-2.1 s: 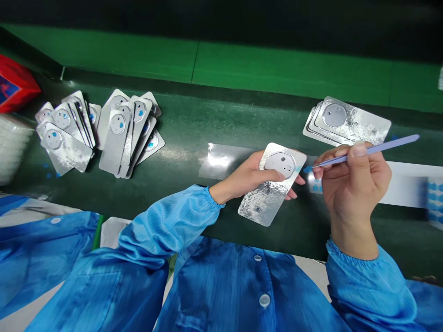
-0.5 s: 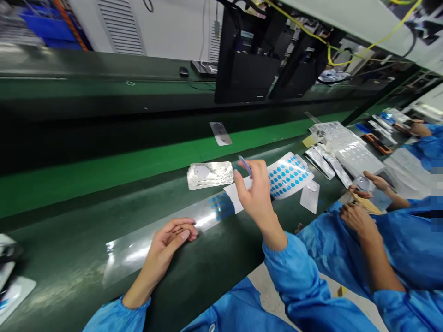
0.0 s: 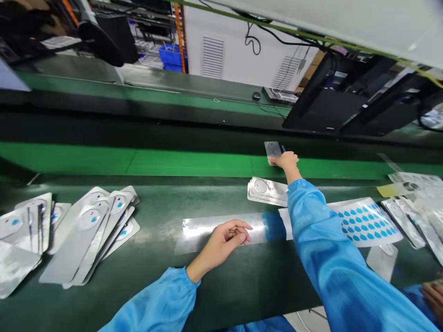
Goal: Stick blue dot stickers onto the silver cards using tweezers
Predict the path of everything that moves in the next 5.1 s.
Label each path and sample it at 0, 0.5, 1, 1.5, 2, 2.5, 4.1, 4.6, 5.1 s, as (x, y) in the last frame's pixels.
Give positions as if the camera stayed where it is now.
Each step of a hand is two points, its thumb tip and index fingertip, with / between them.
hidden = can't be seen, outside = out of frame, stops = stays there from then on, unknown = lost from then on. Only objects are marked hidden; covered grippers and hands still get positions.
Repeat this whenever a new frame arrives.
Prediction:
purple tweezers: (284, 149) (278, 170) (267, 206) (264, 206) (264, 205) (260, 207) hidden (285, 185) (286, 203)
silver card: (273, 153) (212, 215) (226, 238) (228, 238) (229, 239) (232, 232) (123, 235) (83, 237) (83, 237)
silver card: (270, 190) (270, 190) (270, 190) (270, 190) (270, 190) (270, 190) (270, 190) (274, 195) (232, 216)
blue dot sticker: hidden hidden (240, 217) (240, 226) (240, 226) (237, 218) hidden hidden hidden
left hand: (251, 236)/(251, 234) (214, 204)/(216, 192) (237, 228)/(238, 202) (244, 232)/(246, 212) (246, 233)/(247, 212) (242, 224)/(237, 201) (139, 210)/(126, 210) (135, 194)/(114, 184) (242, 207)/(241, 195)

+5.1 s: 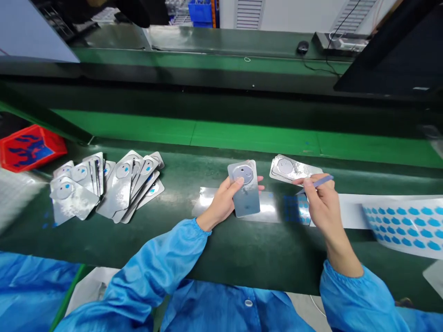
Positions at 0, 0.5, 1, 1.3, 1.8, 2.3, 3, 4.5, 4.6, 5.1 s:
purple tweezers: (314, 184) (306, 177) (305, 176) (303, 179) (293, 191) (295, 193) (296, 195) (301, 196) (303, 199) (283, 198)
silver card: (244, 188) (243, 204) (245, 205) (246, 212) (252, 221) (255, 220) (257, 219) (259, 220) (259, 220) (262, 216)
blue dot sticker: hidden hidden (287, 189) (280, 191) (264, 203) (265, 206) (263, 204) (265, 206) (264, 204) (266, 201)
left hand: (257, 181)/(259, 168) (257, 190)/(250, 170) (261, 190)/(253, 174) (267, 197)/(256, 184) (268, 211)/(266, 195) (270, 211)/(268, 196) (272, 207)/(268, 193) (271, 209)/(269, 193) (271, 206)/(268, 191) (268, 207)/(267, 186)
right hand: (304, 180)/(293, 188) (296, 176)/(294, 185) (296, 173)/(294, 183) (300, 175)/(289, 184) (281, 188)/(279, 200) (279, 191)/(279, 203) (280, 192)/(279, 202) (284, 194)/(283, 204) (286, 194)/(284, 203) (266, 202)/(267, 202)

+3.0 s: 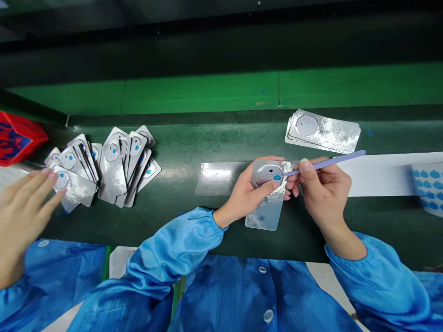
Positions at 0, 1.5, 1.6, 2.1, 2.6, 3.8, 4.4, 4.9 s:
purple tweezers: (324, 164) (331, 165) (334, 168) (304, 169) (308, 167) (408, 45) (336, 142) (341, 153)
silver card: (268, 195) (271, 194) (270, 194) (274, 189) (278, 189) (118, 164) stops
silver card: outside outside outside outside outside (355, 61) (251, 158) (262, 183)
blue dot sticker: (277, 178) (279, 179) (279, 177) (280, 173) hidden hidden (116, 146) (116, 146)
left hand: (289, 182)/(282, 163) (288, 185)/(283, 163) (288, 181)/(282, 161) (284, 183)/(280, 155) (289, 188)/(285, 156) (103, 128)/(71, 121) (261, 143)/(267, 144) (276, 177)/(276, 153)
right hand: (301, 162)/(298, 174) (307, 164)/(302, 176) (310, 164)/(305, 174) (280, 176)/(281, 175) (280, 173)/(282, 176) (363, 48)/(371, 70) (319, 152)/(304, 154) (321, 157)/(315, 162)

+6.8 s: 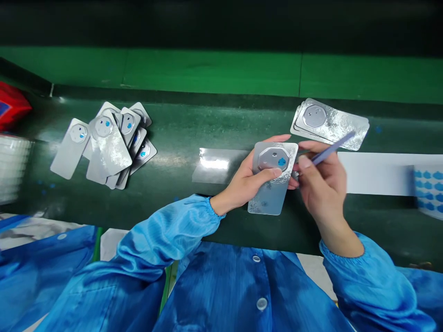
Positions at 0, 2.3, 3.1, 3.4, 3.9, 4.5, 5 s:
purple tweezers: (325, 154) hidden (375, 122) (344, 156) (346, 159) (340, 146) (340, 146)
silver card: (273, 178) (102, 151) stops
silver card: (332, 124) hidden (272, 141) (260, 168) (262, 169) (266, 182) (268, 181)
blue dot sticker: hidden hidden hidden hidden (305, 174) (283, 165) (283, 167)
left hand: (290, 170)/(288, 138) (139, 116)/(123, 94) (282, 116)/(291, 114) (280, 156)/(280, 133) (283, 157)/(288, 139) (293, 178)/(295, 152) (294, 179)/(299, 153)

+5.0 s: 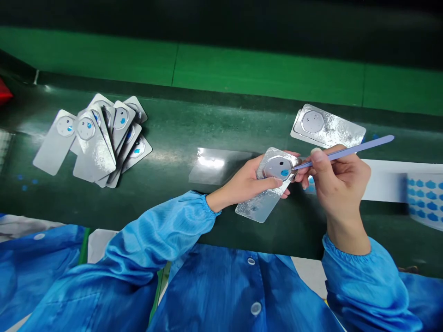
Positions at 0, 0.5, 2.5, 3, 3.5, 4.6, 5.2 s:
purple tweezers: (342, 153) (345, 158) (311, 162) (364, 141) (415, 122) (342, 173) (336, 146)
silver card: (267, 185) (266, 186) (271, 181) (86, 146) (90, 148) stops
silver card: (331, 128) (331, 128) (331, 128) (340, 128) (346, 128) (262, 176) (264, 179)
blue dot sticker: (284, 172) (284, 171) (282, 168) (171, 146) (94, 130) stops
blue dot sticker: hidden hidden hidden hidden hidden (304, 186) (281, 169)
left hand: (294, 184)/(299, 157) (297, 175)/(297, 157) (297, 178)/(294, 159) (91, 123)/(56, 94) (199, 130)/(195, 101) (283, 169)/(289, 146) (290, 177)/(287, 145)
right hand: (312, 152)/(309, 166) (319, 154)/(313, 166) (291, 166)/(287, 162) unknown

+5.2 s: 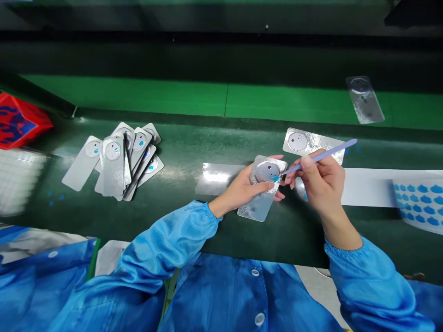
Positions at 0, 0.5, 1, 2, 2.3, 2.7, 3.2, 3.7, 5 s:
purple tweezers: (318, 158) (321, 158) (322, 159) (301, 170) (301, 168) (324, 164) (337, 141) hidden (341, 158)
silver card: (262, 188) (265, 189) (265, 189) (271, 188) (270, 188) (265, 186) (225, 169) (129, 155) (129, 155)
silver card: (365, 100) (365, 100) (365, 100) (365, 100) (365, 100) (365, 100) (365, 100) hidden (287, 173)
blue dot sticker: (276, 178) (277, 177) (277, 177) (277, 176) (277, 175) (272, 172) (232, 151) hidden (135, 134)
left hand: (284, 185)/(282, 158) (287, 189)/(287, 161) (288, 183)/(288, 161) (284, 185)/(283, 154) (284, 182)/(283, 156) (281, 173)/(280, 173) (236, 154)/(222, 144) (136, 130)/(119, 112) (285, 179)/(279, 178)
right hand: (304, 159)/(301, 169) (303, 158)/(298, 168) (300, 161)/(298, 168) (278, 174)/(277, 178) (276, 175)/(280, 178) (301, 165)/(293, 164) (315, 146)/(319, 138) unknown

